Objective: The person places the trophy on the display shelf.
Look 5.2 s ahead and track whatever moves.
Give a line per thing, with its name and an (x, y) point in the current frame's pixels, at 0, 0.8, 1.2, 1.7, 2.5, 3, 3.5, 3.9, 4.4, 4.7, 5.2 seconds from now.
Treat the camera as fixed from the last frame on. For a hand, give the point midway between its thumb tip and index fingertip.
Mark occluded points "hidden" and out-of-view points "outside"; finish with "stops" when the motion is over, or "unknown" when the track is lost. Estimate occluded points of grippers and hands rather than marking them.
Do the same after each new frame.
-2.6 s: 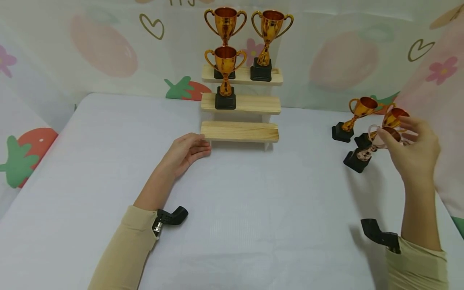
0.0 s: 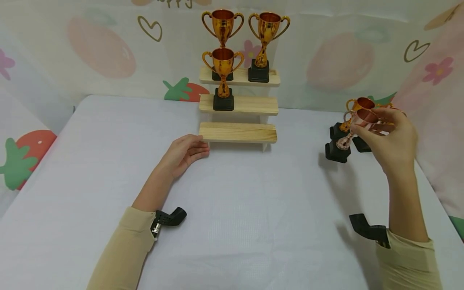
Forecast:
rose gold trophy: (352, 135) (330, 113) (320, 105) (310, 96) (287, 82) (274, 80) (266, 80) stops
right hand: (349, 121) (329, 99) (320, 90) (310, 81) (287, 67) (274, 66) (265, 65) (263, 67) (263, 68) (273, 70) (288, 78)

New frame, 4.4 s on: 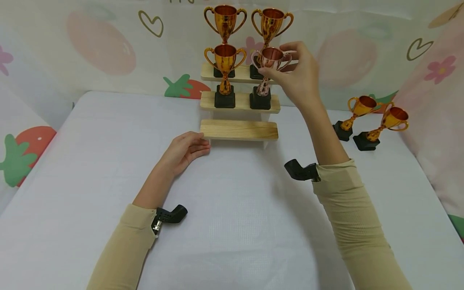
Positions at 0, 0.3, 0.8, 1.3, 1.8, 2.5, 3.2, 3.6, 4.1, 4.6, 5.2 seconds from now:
gold trophy: (353, 118) (353, 118) (353, 118) (353, 118) (353, 118) (353, 118) (353, 118) (353, 118) (347, 117) (347, 116) (341, 113)
right hand: (265, 65) (275, 68) (290, 75) (304, 85) (312, 93) (328, 94) (348, 99) (354, 101) (353, 102) (349, 104) (345, 100)

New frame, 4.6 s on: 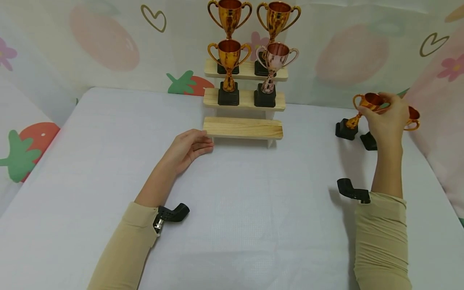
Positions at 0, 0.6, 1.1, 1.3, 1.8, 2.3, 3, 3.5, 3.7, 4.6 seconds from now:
gold trophy: (358, 116) (353, 113) (345, 109) (342, 108) (334, 106) (325, 107) (306, 113) (285, 112) (276, 113) (246, 108)
right hand: (357, 102) (352, 98) (346, 94) (342, 93) (334, 90) (324, 91) (305, 95) (282, 97) (273, 98) (244, 94)

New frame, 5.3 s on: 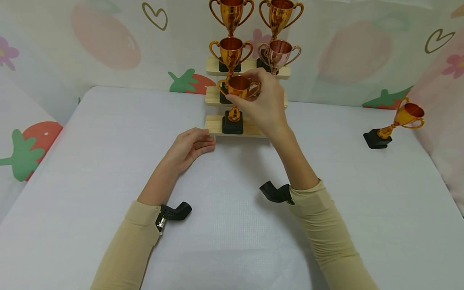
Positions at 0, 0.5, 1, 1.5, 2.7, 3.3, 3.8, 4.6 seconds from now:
right hand: (233, 90) (227, 90) (226, 91) (227, 91) (275, 97) (304, 95) (335, 91) (371, 91)

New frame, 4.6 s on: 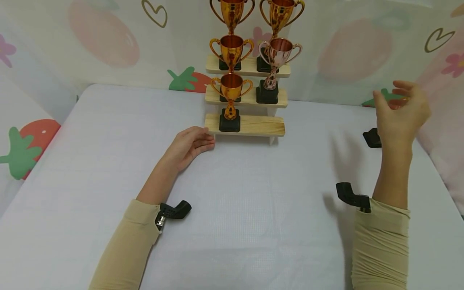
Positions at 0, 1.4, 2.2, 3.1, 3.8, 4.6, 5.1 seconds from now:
gold trophy: (378, 135) (378, 135) (394, 124) (383, 115) (358, 100) (317, 103) (307, 106)
right hand: (371, 90) (400, 105) (392, 110) (380, 103) (354, 93) (316, 90) (304, 90)

